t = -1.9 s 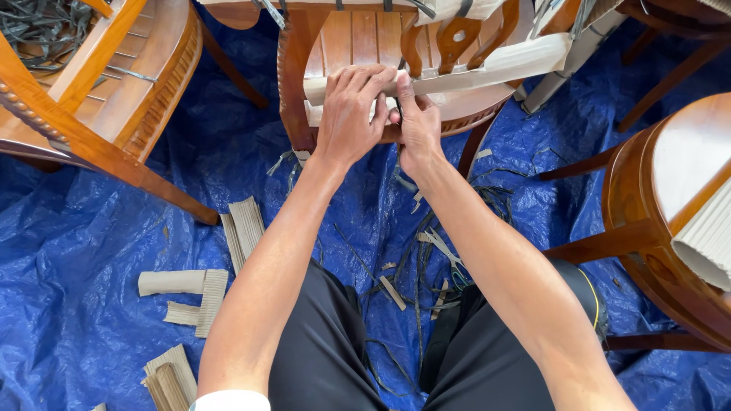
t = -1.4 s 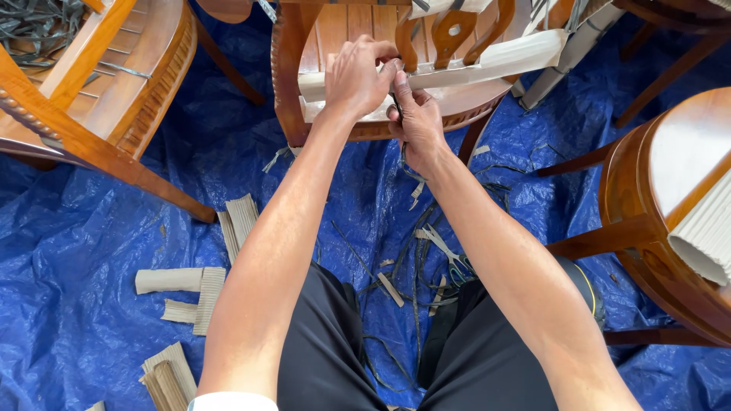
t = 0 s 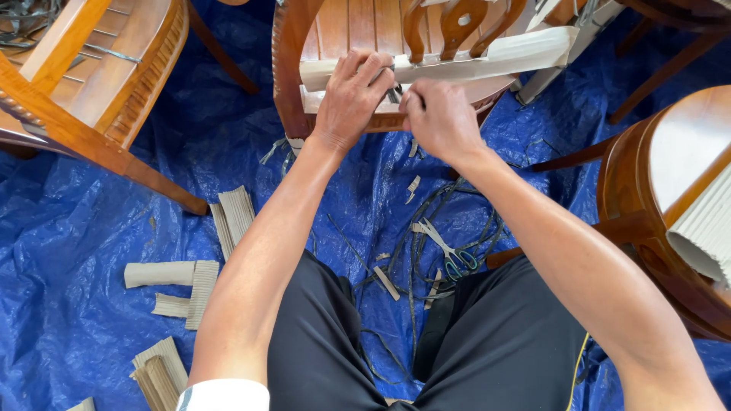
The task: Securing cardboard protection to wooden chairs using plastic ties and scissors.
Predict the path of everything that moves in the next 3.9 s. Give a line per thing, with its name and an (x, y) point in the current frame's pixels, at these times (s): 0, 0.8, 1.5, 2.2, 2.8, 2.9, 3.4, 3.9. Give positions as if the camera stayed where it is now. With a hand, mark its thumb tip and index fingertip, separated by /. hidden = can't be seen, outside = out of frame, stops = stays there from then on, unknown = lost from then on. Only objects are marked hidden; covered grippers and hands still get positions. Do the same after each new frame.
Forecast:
dark plastic tie: (395, 91) (400, 64) (394, 56) (399, 58) (400, 59) (402, 62) (399, 73) (406, 64)
long cardboard strip: (445, 66) (485, 53) (478, 53) stops
left hand: (386, 88)/(387, 80) (393, 80)/(387, 76) (407, 60)/(391, 60) (385, 80)/(386, 32) (375, 47)/(388, 38) (378, 55)/(392, 42) (390, 49)/(383, 54) (401, 42)/(391, 46)
right hand: (411, 93)/(405, 109) (389, 42)/(400, 42) (403, 58)/(395, 45) (403, 46)/(396, 63) (402, 45)/(390, 52) (400, 48)/(392, 58) (405, 61)/(406, 53) (401, 60)/(410, 55)

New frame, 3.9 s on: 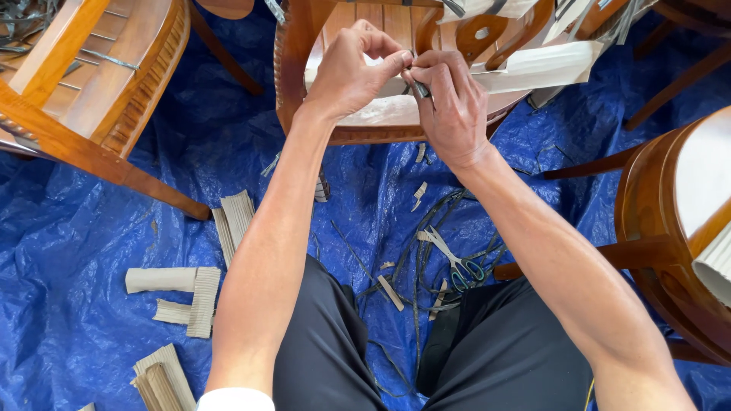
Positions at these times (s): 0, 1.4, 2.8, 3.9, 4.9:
dark plastic tie: (415, 80) (401, 82) (398, 79) (412, 93) (407, 85)
left hand: (409, 56)/(399, 58) (399, 104)/(398, 108) (389, 90)/(386, 64) (404, 91)/(400, 64) (393, 74)/(391, 68)
right hand: (409, 77)/(419, 73) (417, 70)/(418, 67) (409, 76)/(403, 78) (421, 92)/(415, 83) (425, 101)/(428, 94)

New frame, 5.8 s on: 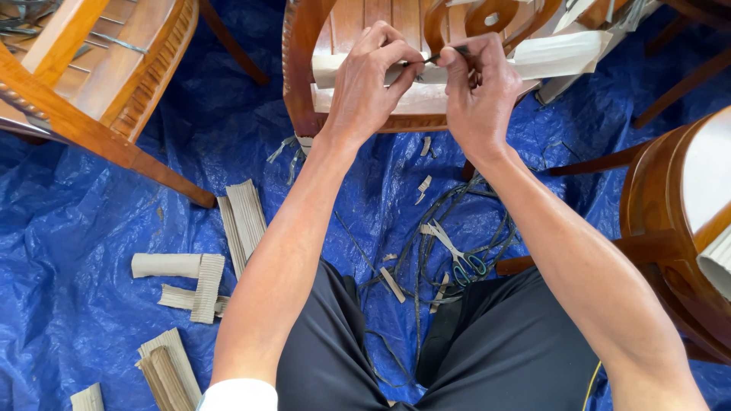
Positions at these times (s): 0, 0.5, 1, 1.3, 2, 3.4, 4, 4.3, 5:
grey plastic tie: (355, 242) (355, 242) (355, 242) (355, 242) (355, 242) (355, 242) (355, 242) (204, 257) (433, 280)
long cardboard strip: (520, 60) (454, 68) (452, 60) (458, 63) (460, 70) hidden hidden (450, 81) (450, 81)
left hand: (415, 69)/(416, 63) (369, 69)/(367, 44) (386, 97)/(390, 45) (394, 72)/(385, 41) (373, 73)/(371, 67) (268, 337)/(266, 326) (321, 261)/(306, 244) (241, 278)/(236, 264) (360, 385)/(363, 371)
right hand: (449, 48)/(457, 54) (433, 159)/(440, 151) (520, 76)/(546, 29) (510, 77)/(541, 38) (510, 73)/(512, 48) (399, 263)/(398, 253) (359, 350)/(359, 334) (339, 369)/(342, 363) (397, 319)/(376, 316)

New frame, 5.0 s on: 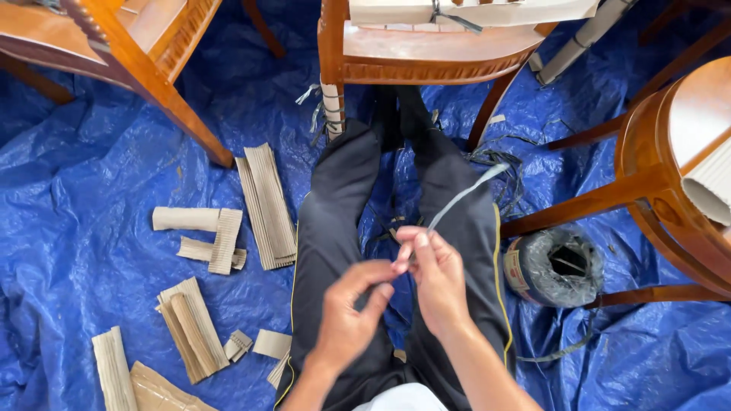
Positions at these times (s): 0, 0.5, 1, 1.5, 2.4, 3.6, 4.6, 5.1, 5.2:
grey plastic tie: (451, 203) (391, 69) (391, 91) (391, 52) (390, 5) (385, 24) (390, 13) stops
long cardboard strip: (474, 13) outside outside outside outside outside stops
left hand: (387, 287)/(390, 274) (383, 24)/outside outside outside (386, 11)/(382, 0) (388, 30)/(382, 30) (384, 42)/(386, 39) (379, 37)/(377, 39) (376, 45)/(374, 46)
right hand: (420, 234)/(400, 235) (384, 61)/(374, 69) (385, 17)/(377, 22) (389, 41)/(376, 51) outside (386, 59)/(385, 66) unknown

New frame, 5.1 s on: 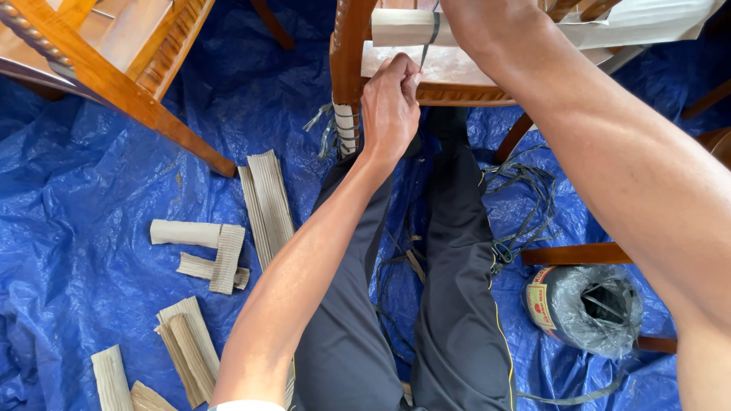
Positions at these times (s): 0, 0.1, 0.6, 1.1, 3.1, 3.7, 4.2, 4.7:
grey plastic tie: (433, 32) (430, 33) (431, 34) (423, 30) (424, 38) (426, 34) (415, 24) (414, 30)
left hand: (413, 71)/(410, 73) (409, 81)/(407, 82) (399, 89)/(401, 89) (426, 4)/(411, 5) (400, 75)/(393, 77) (403, 84)/(396, 88) (418, 33)/(406, 41) (418, 43)/(415, 15)

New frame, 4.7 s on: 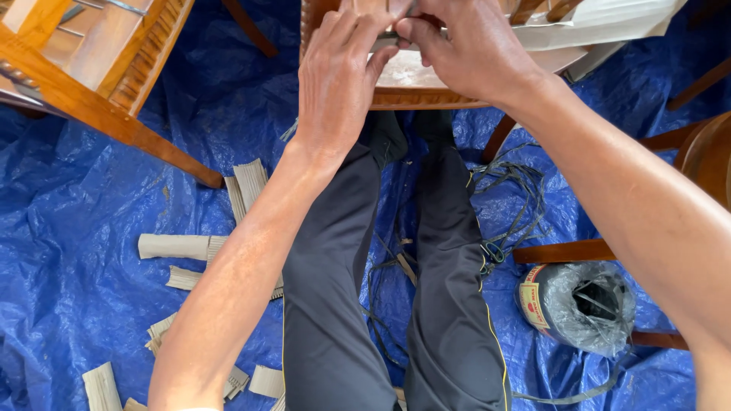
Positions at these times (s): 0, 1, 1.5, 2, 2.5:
grey plastic tie: (391, 34) (400, 37) (402, 41) (403, 38) (408, 43)
right hand: (407, 23)/(408, 29) (415, 34)/(404, 26) (421, 33)/(412, 21) (416, 36)/(417, 24) (428, 63)/(431, 54)

